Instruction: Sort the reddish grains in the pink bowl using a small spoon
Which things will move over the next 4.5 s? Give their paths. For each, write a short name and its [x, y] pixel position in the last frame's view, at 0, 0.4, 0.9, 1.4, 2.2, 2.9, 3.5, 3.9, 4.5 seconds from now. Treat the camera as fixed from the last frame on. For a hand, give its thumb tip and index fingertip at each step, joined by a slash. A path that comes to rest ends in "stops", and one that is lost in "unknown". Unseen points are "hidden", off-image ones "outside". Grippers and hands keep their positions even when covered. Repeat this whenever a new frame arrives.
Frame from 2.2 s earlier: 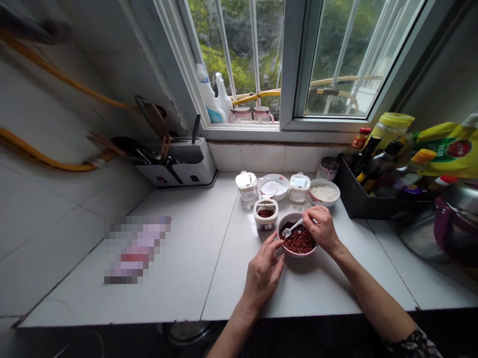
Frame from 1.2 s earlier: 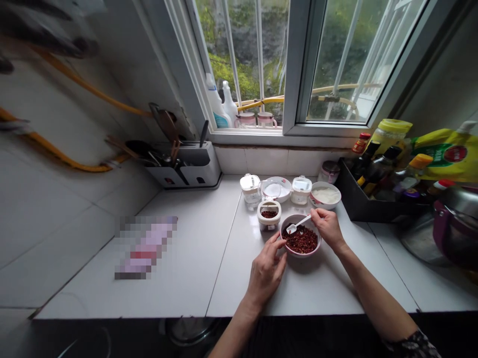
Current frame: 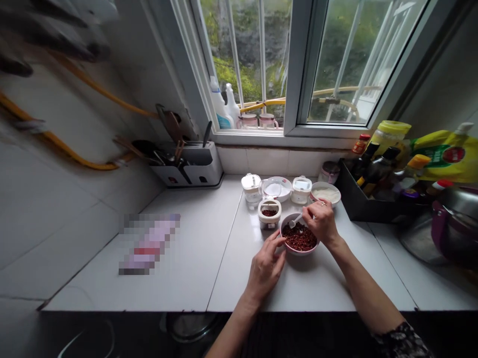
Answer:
small white plastic spoon: [297, 219] [297, 222] [296, 223] [298, 222] [297, 221] [284, 202] [298, 226] stops
right hand: [303, 208]/[306, 220] [303, 209]/[305, 220] [303, 209]/[305, 221] [306, 208]/[307, 220] [307, 207]/[310, 221] [292, 195]/[292, 206] [305, 211]/[308, 223] stops

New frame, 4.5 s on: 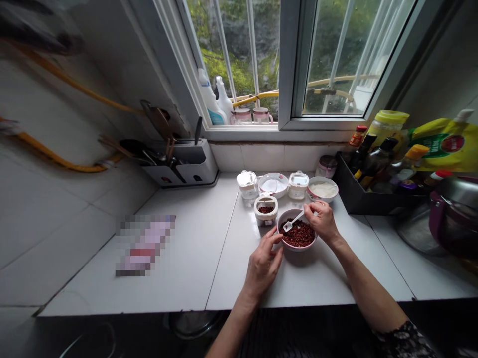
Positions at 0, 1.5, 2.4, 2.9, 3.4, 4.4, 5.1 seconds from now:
small white plastic spoon: [294, 220] [291, 220] [294, 215] [281, 198] [304, 213] [296, 226] [299, 225]
right hand: [303, 205]/[306, 217] [296, 206]/[298, 217] [304, 200]/[309, 214] [289, 188]/[289, 200] [313, 201]/[314, 213] [303, 214]/[305, 226] [309, 212]/[311, 224]

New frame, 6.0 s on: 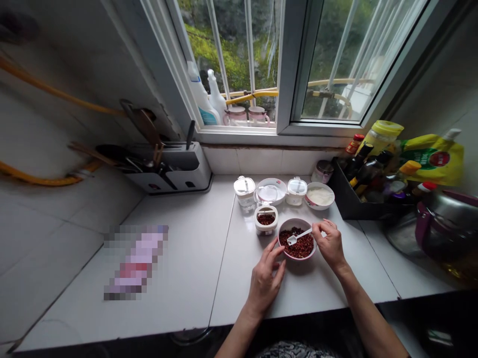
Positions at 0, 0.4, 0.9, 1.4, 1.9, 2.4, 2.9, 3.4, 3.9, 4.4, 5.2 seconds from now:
small white plastic spoon: [300, 235] [293, 215] [292, 215] [295, 231] [297, 233] [299, 233] [301, 232] [303, 228] [272, 212] [306, 236] [300, 238]
right hand: [313, 223]/[313, 236] [305, 205]/[304, 220] [306, 209]/[303, 219] [303, 220]/[303, 231] [307, 222]/[307, 234] [311, 222]/[310, 234] [315, 221]/[315, 236] [317, 217]/[317, 232] [276, 205]/[279, 216] [317, 226]/[318, 237] [312, 229]/[313, 241]

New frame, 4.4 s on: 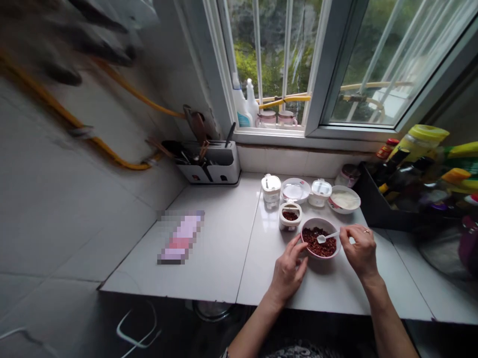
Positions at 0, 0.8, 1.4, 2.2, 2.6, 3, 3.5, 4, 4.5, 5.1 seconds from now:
small white plastic spoon: [329, 236] [323, 237] [323, 238] [314, 212] [322, 217] [316, 231] [323, 233] [316, 213] [321, 214] [335, 235]
right hand: [341, 227]/[342, 238] [336, 230]/[335, 242] [337, 232]/[337, 243] [330, 208]/[326, 220] [335, 214]/[331, 223] [327, 223]/[326, 235] [339, 225]/[337, 239] [330, 207]/[327, 220] [335, 212]/[331, 221] [342, 232]/[343, 245]

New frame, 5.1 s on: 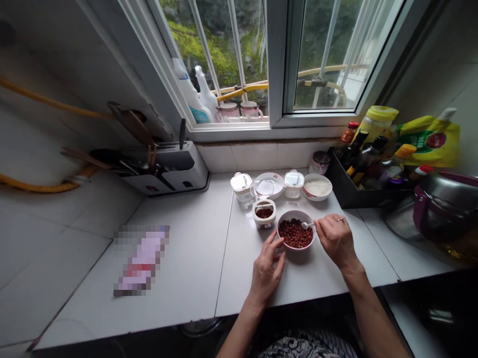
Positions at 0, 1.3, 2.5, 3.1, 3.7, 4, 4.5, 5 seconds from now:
small white plastic spoon: [309, 225] [296, 228] [302, 230] [297, 230] [296, 230] [300, 228] [272, 208] [296, 218]
right hand: [315, 221]/[318, 233] [307, 220]/[307, 231] [314, 221]/[315, 233] [308, 222]/[309, 233] [309, 221]/[309, 233] [315, 219]/[315, 234] [277, 203]/[279, 213] [307, 212]/[307, 223]

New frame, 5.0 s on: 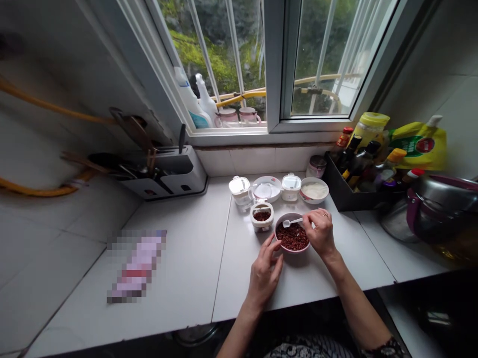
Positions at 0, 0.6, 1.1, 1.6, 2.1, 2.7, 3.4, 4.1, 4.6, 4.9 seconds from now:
small white plastic spoon: [294, 221] [290, 226] [291, 227] [292, 228] [294, 229] [295, 227] [285, 207] [293, 224] stops
right hand: [304, 214]/[304, 226] [300, 217]/[301, 228] [303, 218]/[304, 231] [305, 220]/[306, 232] [305, 221]/[305, 232] [308, 218]/[309, 232] [297, 204]/[295, 214] [303, 215]/[304, 226] stops

